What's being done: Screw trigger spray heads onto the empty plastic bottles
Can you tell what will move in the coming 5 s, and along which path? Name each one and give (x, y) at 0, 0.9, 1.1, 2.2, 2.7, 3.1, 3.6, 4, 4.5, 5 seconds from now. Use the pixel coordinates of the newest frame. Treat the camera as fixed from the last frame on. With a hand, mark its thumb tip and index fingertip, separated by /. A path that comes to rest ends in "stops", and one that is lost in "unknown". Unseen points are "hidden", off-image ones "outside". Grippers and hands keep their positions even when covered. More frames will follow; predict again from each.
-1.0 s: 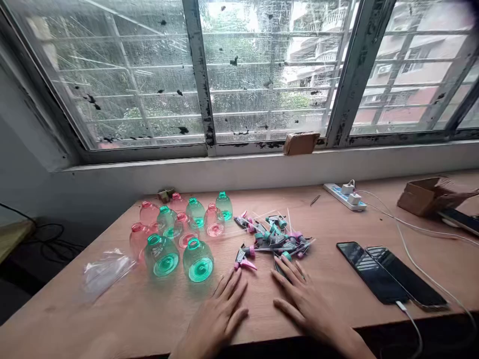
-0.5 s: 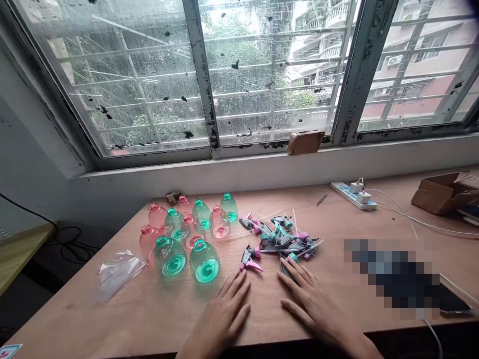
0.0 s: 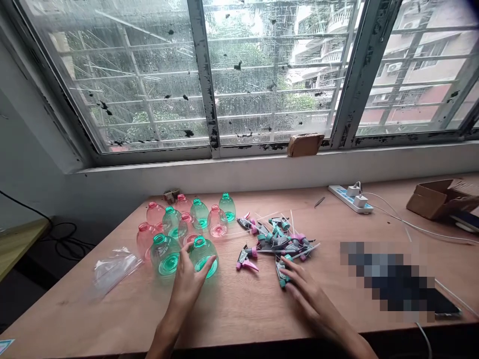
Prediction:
green translucent plastic bottle: (204, 257) (255, 292) (255, 291) (255, 294) (255, 298) (257, 298) (258, 299) (256, 298) (256, 298) (259, 302)
grey and teal trigger spray head: (282, 271) (329, 234) (317, 236) (261, 258) (265, 275) (254, 266) (262, 264) (259, 262) (250, 267) (263, 265)
left hand: (213, 254)/(195, 240) (263, 309)/(249, 269) (264, 311)/(250, 269) (263, 309)/(249, 267) (265, 316)/(252, 269) (263, 313)/(254, 273) (263, 314)/(252, 267) (260, 311)/(251, 267) (263, 309)/(253, 269) (263, 317)/(253, 269)
right hand: (289, 286)/(277, 270) (318, 233)/(325, 214) (302, 235)/(304, 216) (253, 270)/(260, 254) (259, 289)/(252, 275) (246, 286)/(242, 273) (251, 283)/(252, 269) (251, 283)/(256, 271) (259, 275)/(245, 260) (247, 287)/(246, 271)

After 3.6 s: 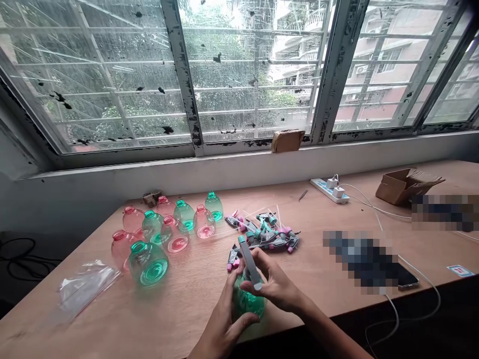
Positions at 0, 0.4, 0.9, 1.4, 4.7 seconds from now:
green translucent plastic bottle: (249, 298) (247, 298) (246, 297) (250, 301) (248, 288)
grey and teal trigger spray head: (250, 263) (247, 262) (239, 268) (252, 264) (282, 272)
left hand: (253, 313)/(241, 267) (251, 311)/(240, 266) (253, 308)/(242, 268) (254, 316)/(242, 268) (243, 317)/(236, 268)
right hand: (240, 285)/(240, 270) (240, 285)/(244, 271) (247, 276)/(233, 262) (236, 290)/(234, 273) (271, 271)/(268, 269)

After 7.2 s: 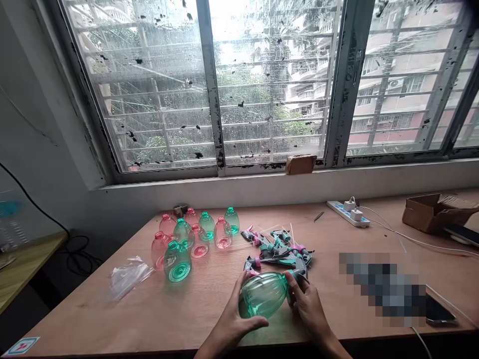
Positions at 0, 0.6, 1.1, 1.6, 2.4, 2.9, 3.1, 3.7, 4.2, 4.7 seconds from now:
left hand: (266, 323)/(251, 270) (273, 332)/(254, 273) (264, 312)/(252, 273) (257, 300)/(256, 277) (269, 319)/(249, 271) (267, 316)/(252, 272) (254, 303)/(249, 270) (253, 294)/(250, 269) (259, 305)/(250, 271) (266, 315)/(252, 272)

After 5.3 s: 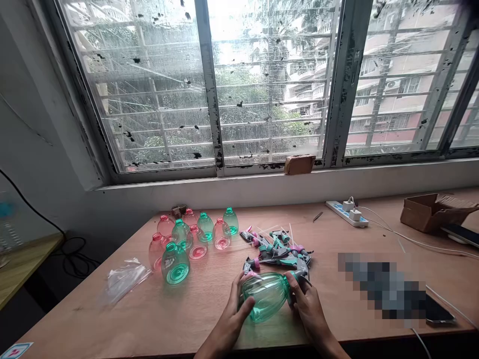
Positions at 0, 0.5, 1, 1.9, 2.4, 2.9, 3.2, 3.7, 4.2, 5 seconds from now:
left hand: (252, 297)/(249, 271) (254, 300)/(245, 269) (246, 291)/(247, 271) (274, 330)/(250, 270) (273, 330)/(254, 274) (271, 326)/(254, 275) (248, 290)/(250, 275) (248, 291)/(250, 275) (258, 310)/(251, 276) (264, 317)/(250, 273)

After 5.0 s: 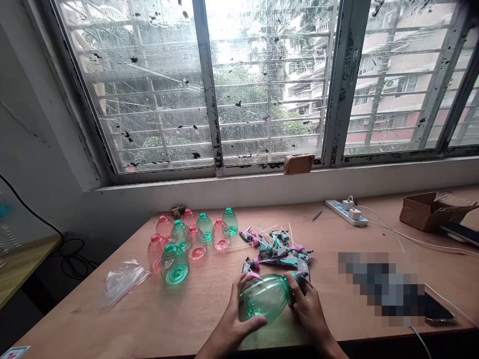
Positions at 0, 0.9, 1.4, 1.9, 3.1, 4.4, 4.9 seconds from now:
left hand: (264, 318)/(249, 274) (242, 293)/(250, 276) (249, 298)/(249, 275) (268, 328)/(254, 277) (268, 330)/(251, 274) (254, 305)/(251, 273) (254, 305)/(249, 273)

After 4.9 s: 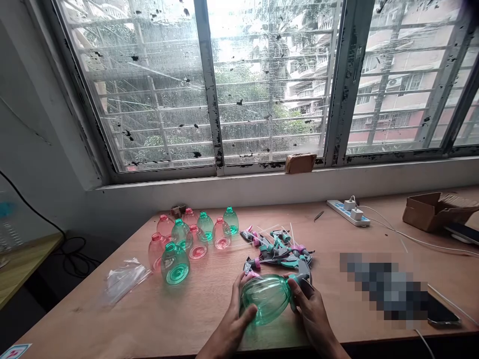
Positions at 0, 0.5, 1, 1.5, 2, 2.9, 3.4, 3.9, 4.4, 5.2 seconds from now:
left hand: (255, 305)/(250, 273) (246, 293)/(250, 275) (254, 303)/(246, 271) (265, 325)/(254, 276) (274, 339)/(254, 276) (253, 301)/(252, 276) (249, 295)/(252, 277) (263, 318)/(252, 273) (265, 320)/(252, 274) (248, 294)/(252, 276)
right hand: (290, 279)/(290, 290) (289, 280)/(286, 285) (289, 279)/(285, 282) (289, 277)/(286, 283) (290, 279)/(286, 285) (290, 279)/(288, 289) (290, 279)/(286, 281) (288, 281)/(289, 288) (290, 280)/(291, 291) (289, 279)/(286, 288)

